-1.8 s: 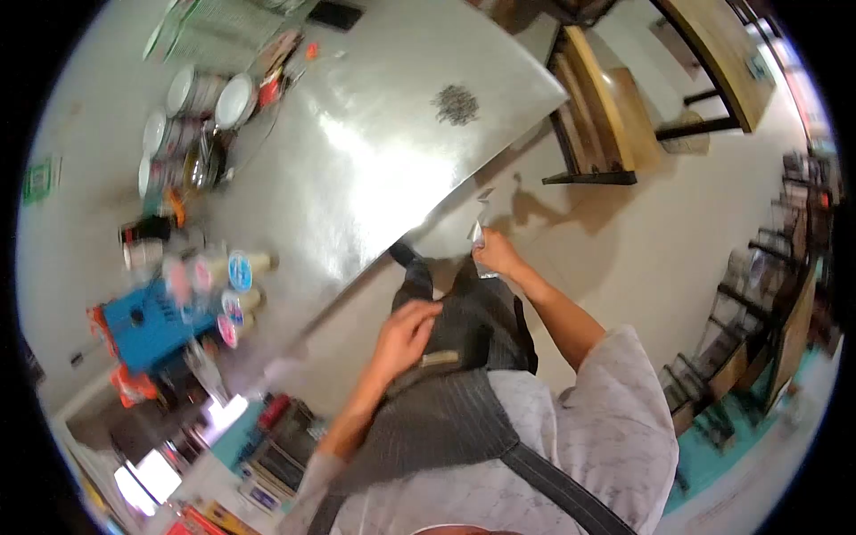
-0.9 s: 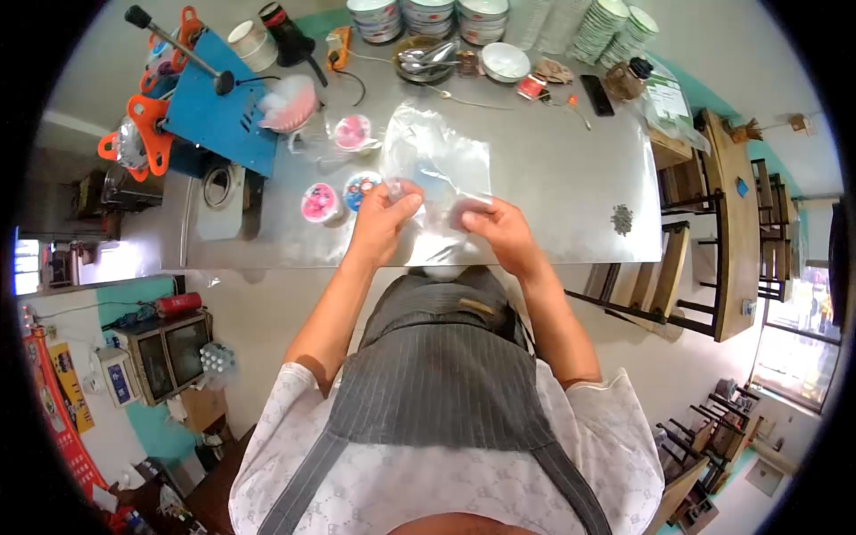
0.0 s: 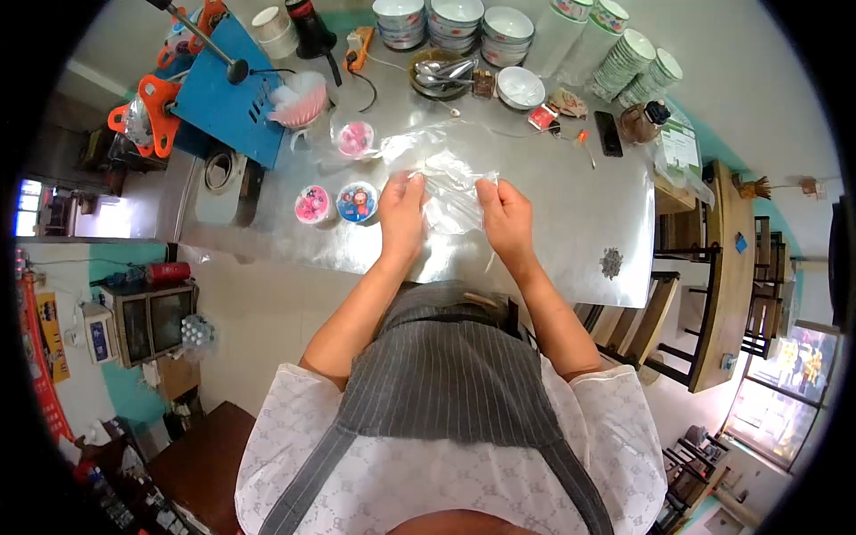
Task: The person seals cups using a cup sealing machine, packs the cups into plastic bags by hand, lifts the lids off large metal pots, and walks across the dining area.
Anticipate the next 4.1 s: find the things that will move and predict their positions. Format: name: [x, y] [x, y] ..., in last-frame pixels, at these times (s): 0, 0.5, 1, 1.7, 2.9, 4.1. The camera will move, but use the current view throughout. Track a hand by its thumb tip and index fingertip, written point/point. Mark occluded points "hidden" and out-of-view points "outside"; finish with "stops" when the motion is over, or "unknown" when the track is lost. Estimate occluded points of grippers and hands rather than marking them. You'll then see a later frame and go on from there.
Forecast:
clear plastic bag: [448, 185] [451, 188] [474, 235] [489, 245] [459, 235] [444, 184]
sealed cup with light blue lid: [418, 194] [418, 194] [418, 194] [418, 194] [423, 169] [441, 173]
left hand: [421, 176]/[430, 177] [449, 218]/[427, 201] [445, 256]/[469, 224] [454, 242]/[465, 217] [419, 230]/[420, 197] [410, 210]/[398, 175]
right hand: [476, 187]/[481, 202] [453, 208]/[471, 215] [509, 231]/[499, 204] [540, 263]/[533, 252] [426, 190]/[420, 156] [317, 71]/[332, 70]

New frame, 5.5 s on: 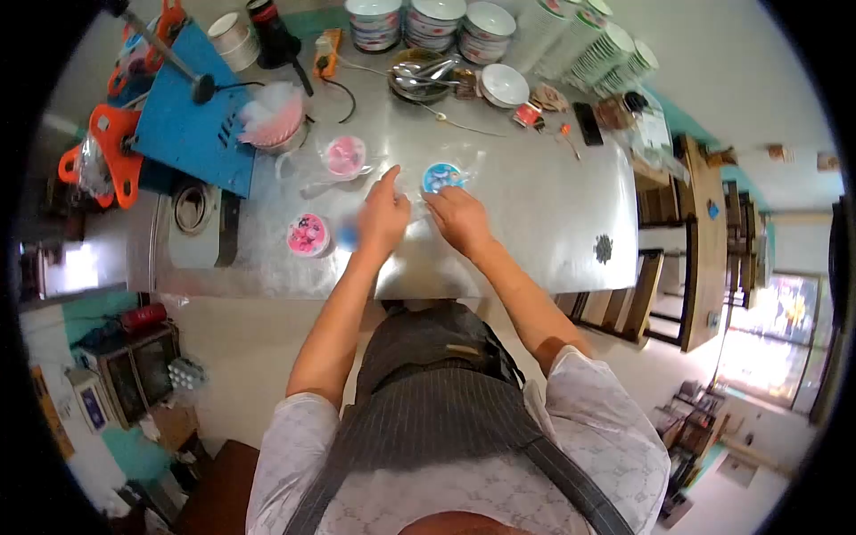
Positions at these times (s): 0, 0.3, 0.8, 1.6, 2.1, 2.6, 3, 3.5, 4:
clear plastic bag: hidden hidden hidden hidden [593, 288] [549, 338] [569, 359] [475, 244] [486, 242]
clear plastic bag: hidden hidden hidden hidden [572, 280] [527, 334] [537, 349] [458, 230] [472, 235]
left hand: [400, 196]/[395, 168] [417, 196]/[412, 168] [526, 296]/[542, 275] [553, 348]/[563, 343] [558, 367]/[565, 362] [561, 365]/[569, 358] [561, 358]/[560, 335] [451, 251]/[457, 251] [469, 245]/[462, 227]
right hand: [434, 207]/[432, 198] [505, 263]/[507, 263] [571, 304]/[573, 307] [574, 294]/[573, 300] [582, 301]/[580, 305] [540, 348]/[542, 348] [565, 350]/[558, 345] [502, 269]/[489, 260] [509, 237]/[505, 242]

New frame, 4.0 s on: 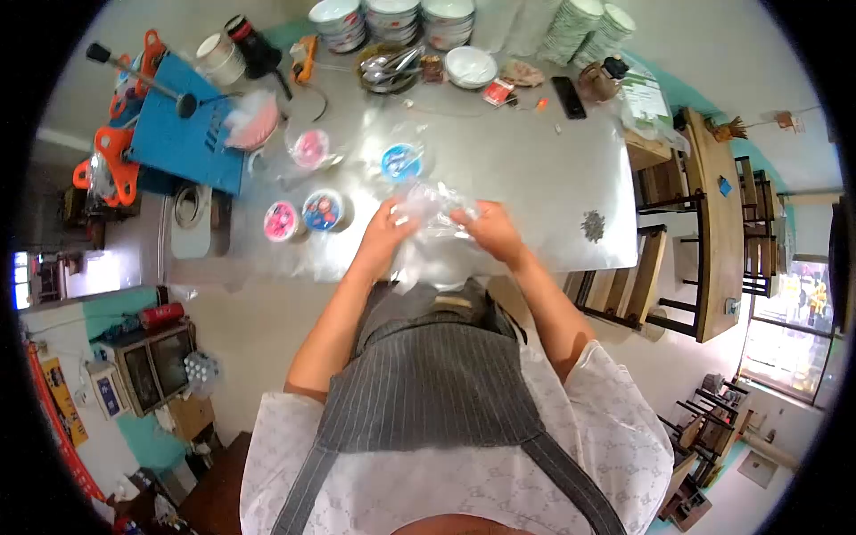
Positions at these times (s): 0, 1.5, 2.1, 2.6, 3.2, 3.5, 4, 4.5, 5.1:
clear plastic bag: [433, 214] [396, 235] [299, 236] [313, 280] [309, 288] [294, 259] [347, 293] [359, 267] [376, 222]
clear plastic bag: [439, 214] [497, 177] [501, 166] stops
sealed cup with dark blue cartoon lid: [322, 211] [322, 211] [322, 211] [322, 211] [322, 211] [322, 211] [318, 214] [308, 212] [350, 212]
left hand: [413, 218]/[411, 202] [367, 233]/[376, 233] [258, 264]/[268, 267] [274, 291]/[261, 273] [250, 300]/[251, 275] [229, 321]/[224, 293] [288, 316]/[296, 291] [298, 288]/[302, 253] [322, 240]/[318, 204]
right hand: [455, 207]/[455, 214] [463, 135]/[450, 144] [308, 259]/[323, 266] [272, 318]/[297, 313] [325, 308]/[296, 294] [334, 308]/[321, 285] [307, 240]/[313, 213] [299, 236]/[293, 205] [343, 228]/[340, 203]

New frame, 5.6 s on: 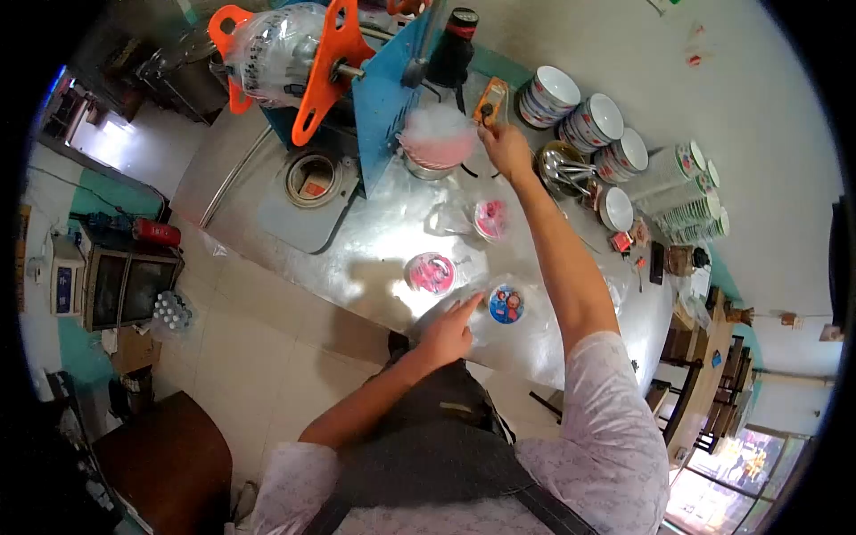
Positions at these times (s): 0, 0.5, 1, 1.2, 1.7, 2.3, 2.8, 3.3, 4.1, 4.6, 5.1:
clear plastic bag: [615, 294] [615, 294] [615, 294] [615, 294] [615, 294] [587, 301] [637, 350] [588, 361] [402, 367] [410, 377] [371, 404]
left hand: [464, 329]/[479, 293] [459, 329]/[470, 295] [457, 321]/[468, 290] [461, 315]/[473, 285] [494, 297]/[507, 283] [548, 315]/[555, 297] [629, 356]/[623, 347] [581, 341]/[579, 345] [396, 384]/[378, 369] [360, 391]/[393, 388] [263, 416]/[262, 385]
right hand: [481, 133]/[490, 136] [463, 114]/[474, 119] [496, 124]/[506, 126] [538, 274]/[545, 270] [539, 337]/[542, 326] [600, 307]/[605, 309] [654, 361]/[648, 357] [610, 360]/[602, 370] [415, 389]/[435, 393] [446, 356]/[445, 336] [435, 414]/[432, 392]

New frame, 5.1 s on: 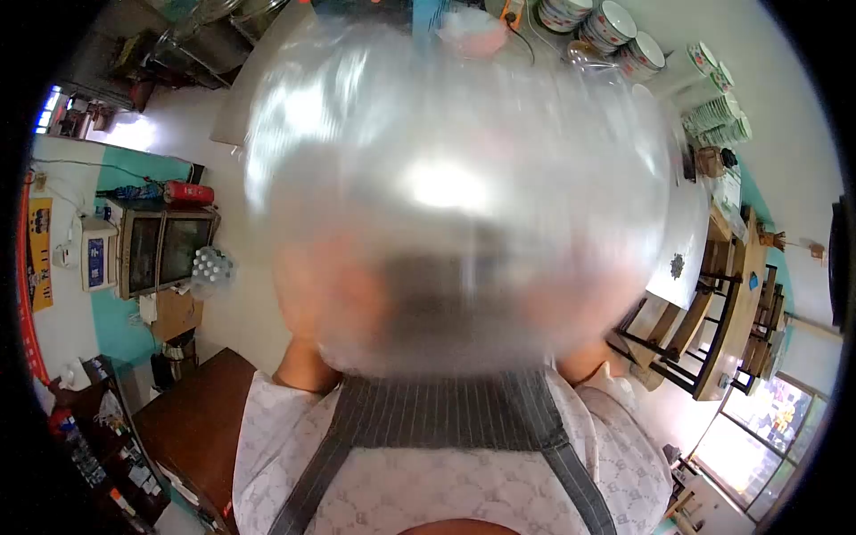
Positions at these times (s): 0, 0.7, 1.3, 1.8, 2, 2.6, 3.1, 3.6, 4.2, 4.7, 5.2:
clear plastic bag: [455, 194] [445, 204] [460, 166] [486, 143] [487, 133] [494, 137] [491, 134] [499, 127] [493, 126] [493, 126] hidden
sealed cup with pink cartoon lid: [483, 140] [481, 142] [459, 123] [498, 132] [500, 119] [504, 122] [504, 122] [504, 122] [504, 122] [504, 122] hidden
left hand: [337, 210]/[344, 162] [399, 217]/[410, 186] [447, 150]/[448, 120] [467, 127]/[483, 98] [463, 121]/[482, 91] [448, 127]/[468, 101] [454, 110]/[470, 86] [477, 92]/[489, 75] [293, 206]/[292, 182] [155, 211]/[158, 203] [60, 119]/[62, 114]
right hand: [515, 226]/[514, 183] [470, 152]/[481, 132] [464, 137]/[475, 108] [492, 132]/[502, 112] [492, 101]/[500, 90] [494, 21]/[501, 23] [506, 44]/[510, 35] [490, 141]/[492, 129] [300, 201]/[309, 192] [160, 202]/[165, 199] [164, 92]/[167, 95]

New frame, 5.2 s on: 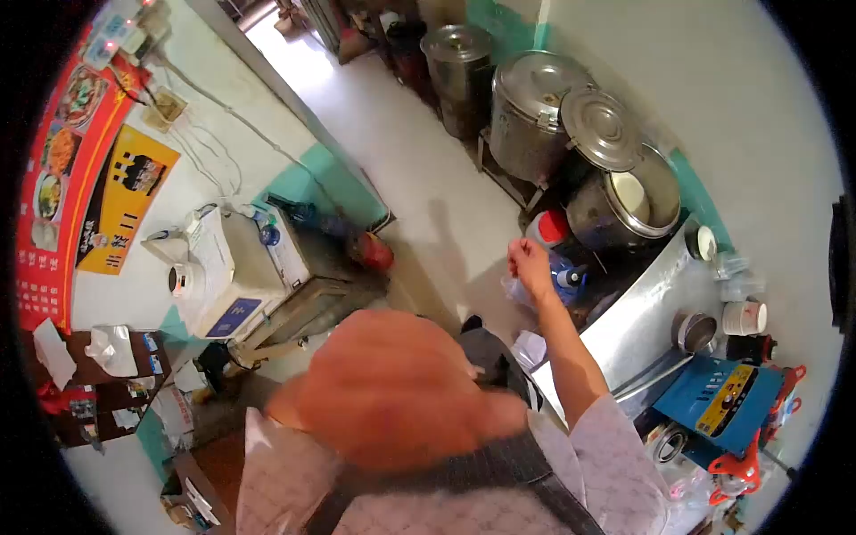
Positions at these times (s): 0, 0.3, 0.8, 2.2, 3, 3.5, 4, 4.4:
round ridged steel pot lid: [601, 128] [601, 128] [601, 128] [653, 182] [644, 184] stops
left hand: [470, 413]/[487, 393] [427, 173]/[440, 137] outside [638, 7]/outside [631, 34]/[647, 28] [555, 138]/[568, 140] [427, 178]/[427, 185] [391, 182]/[396, 190]
right hand: [511, 243]/[510, 249] [525, 198]/[523, 204] [576, 158]/[565, 165] [646, 208]/[645, 206] [634, 221]/[628, 223] [526, 277]/[528, 286] [528, 259]/[531, 263] [517, 163]/[514, 172]

